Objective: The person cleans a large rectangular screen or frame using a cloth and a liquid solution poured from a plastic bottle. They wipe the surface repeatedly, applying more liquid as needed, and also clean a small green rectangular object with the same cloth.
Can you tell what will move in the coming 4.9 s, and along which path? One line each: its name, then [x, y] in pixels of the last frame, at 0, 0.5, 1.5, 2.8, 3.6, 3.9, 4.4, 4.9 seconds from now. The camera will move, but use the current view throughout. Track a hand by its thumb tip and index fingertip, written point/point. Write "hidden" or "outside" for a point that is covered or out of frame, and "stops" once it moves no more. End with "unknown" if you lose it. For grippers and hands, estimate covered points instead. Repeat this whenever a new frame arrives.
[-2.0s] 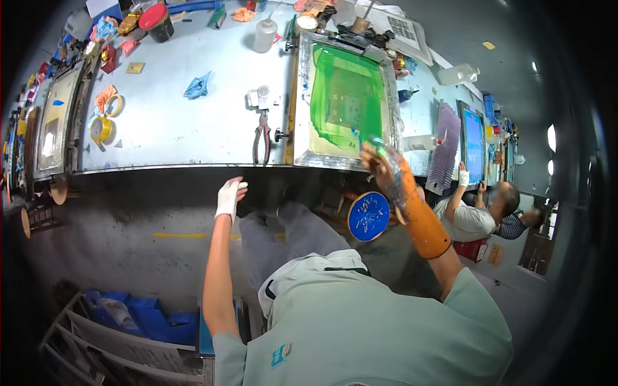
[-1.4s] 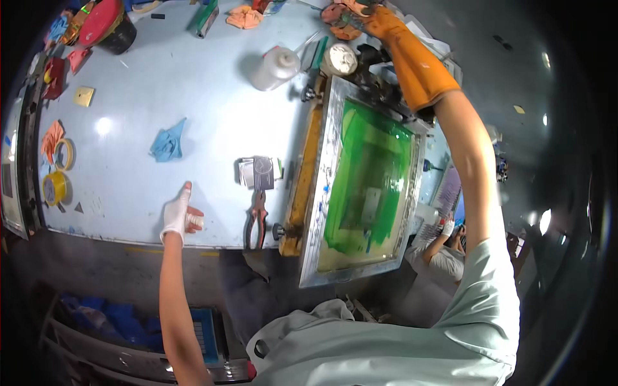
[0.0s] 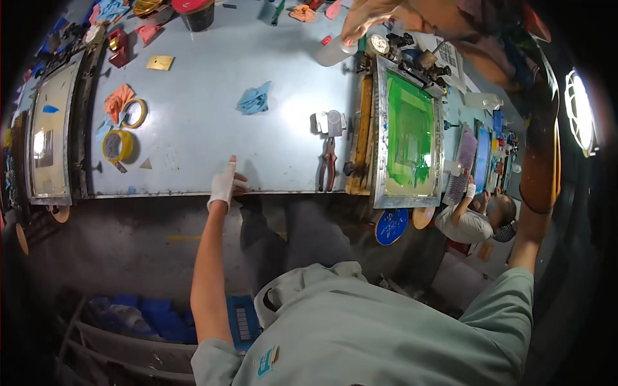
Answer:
bundle of stained orange and pink rags: [435, 24] [254, 106] [247, 104] [252, 68] [253, 99] [257, 112] [244, 116] [240, 115]
left hand: [232, 156]/[244, 180] [196, 157]/[213, 181] stops
right hand: [517, 53]/[504, 42] [289, 91]/[276, 87] [263, 91]/[271, 78] [279, 54]/[272, 27] [266, 93]/[266, 65] [273, 118]/[274, 108] [257, 111]/[257, 89] [240, 86]/[247, 85]

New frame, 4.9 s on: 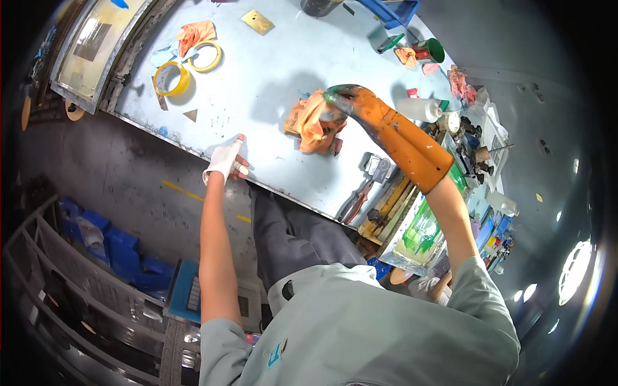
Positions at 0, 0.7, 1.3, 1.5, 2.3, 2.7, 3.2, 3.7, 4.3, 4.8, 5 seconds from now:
bundle of stained orange and pink rags: [315, 123] [303, 122] [327, 116] [326, 117] [319, 126] [327, 133] [414, 194] [438, 244] [416, 245] [424, 251] [424, 250]
large translucent plastic jug: hidden hidden hidden hidden hidden outside hidden hidden [415, 233] [446, 223] [455, 225]
left hand: [243, 134]/[244, 163] [242, 136]/[244, 164] [242, 135]/[243, 163] [240, 135]/[241, 163] [236, 136]/[239, 166] outside unknown
right hand: [329, 96]/[330, 96] [308, 131]/[316, 114] [308, 157]/[310, 120] [332, 126]/[329, 100] [306, 152]/[304, 127] [315, 145]/[314, 129] [428, 209]/[414, 189] [441, 251]/[434, 237] [428, 251]/[417, 236] [410, 262]/[426, 242] [407, 261]/[427, 245]

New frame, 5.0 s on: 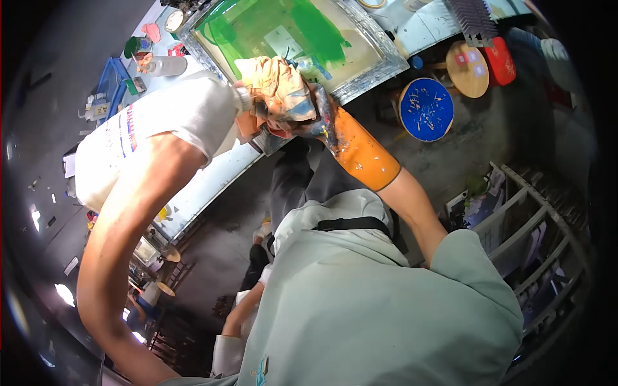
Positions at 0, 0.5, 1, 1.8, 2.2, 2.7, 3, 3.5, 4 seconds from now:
bundle of stained orange and pink rags: [276, 92] [276, 93] [275, 92] [270, 96] [286, 58] [261, 62] [274, 83] [272, 70] [297, 23]
large translucent plastic jug: [145, 135] [142, 127] [145, 134] [212, 150] [181, 143] [167, 150] stops
left hand: [231, 107]/[210, 112] [225, 102]/[209, 105] [243, 106]/[218, 111] [222, 139]/[216, 133] [162, 144]/[171, 146] [160, 168]/[168, 166] [176, 183]/[182, 174] [217, 148]/[240, 158] [211, 149]/[237, 159]
right hand: [271, 130]/[259, 91] [280, 118]/[271, 80] [278, 112]/[269, 80] [282, 120]/[266, 86] [297, 101]/[270, 73] [263, 83]/[249, 62] [278, 89]/[268, 67] [272, 85]/[260, 60] [292, 47]/[277, 24]

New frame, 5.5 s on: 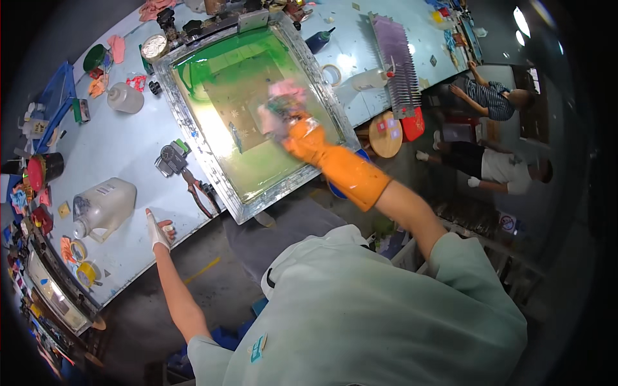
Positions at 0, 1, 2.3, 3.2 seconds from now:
bundle of stained orange and pink rags: [282, 108] [229, 142] [242, 89] [277, 125]
right hand: [276, 139]/[269, 117] [234, 163]/[224, 143] [236, 105]/[233, 85] [284, 161]/[267, 135]

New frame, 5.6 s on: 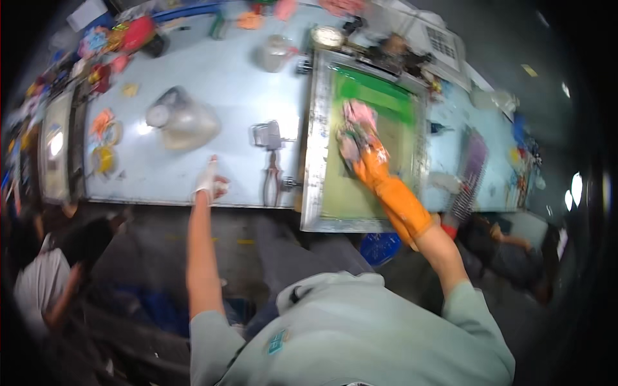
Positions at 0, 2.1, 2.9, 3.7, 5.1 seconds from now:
bundle of stained orange and pink rags: [355, 128] [388, 123] [366, 155] [400, 196] [347, 199]
right hand: [354, 150]/[358, 130] [375, 128]/[385, 110] [371, 167]/[372, 151] [399, 200]/[389, 188] [342, 210]/[336, 189]

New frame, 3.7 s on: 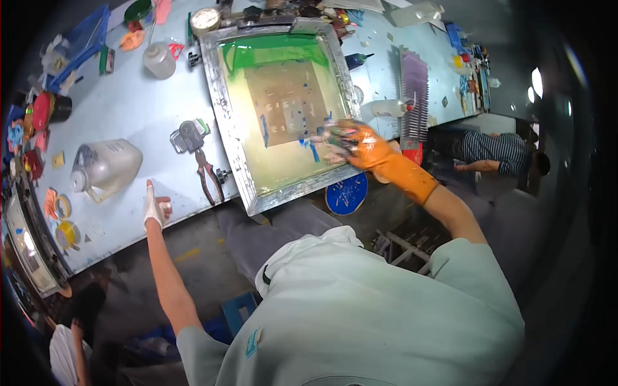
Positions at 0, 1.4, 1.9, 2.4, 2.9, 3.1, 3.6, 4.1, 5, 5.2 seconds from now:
bundle of stained orange and pink rags: [334, 141] [281, 166] [276, 99] [356, 169] hidden hidden hidden [345, 126] [300, 139] [293, 142]
metal-framed printing screen with green ink: [284, 108] [284, 108] [284, 108] [284, 111] [309, 128] [316, 124] [306, 124] [287, 114] stops
left hand: [147, 180]/[168, 199] [145, 181]/[166, 199] [145, 182]/[166, 201] [233, 197]/[248, 217] [235, 213]/[256, 225] [234, 216]/[250, 216] [233, 213]/[253, 228] [235, 201]/[250, 216] [234, 203]/[253, 209] [227, 214]/[246, 216]
right hand: [335, 145]/[320, 137] [281, 178]/[266, 161] [277, 116]/[272, 104] [347, 164]/[332, 151] [331, 185]/[326, 179] [332, 184]/[329, 179] [355, 182]/[344, 174] [346, 135]/[336, 127] [325, 141]/[314, 124] [335, 144]/[331, 120]

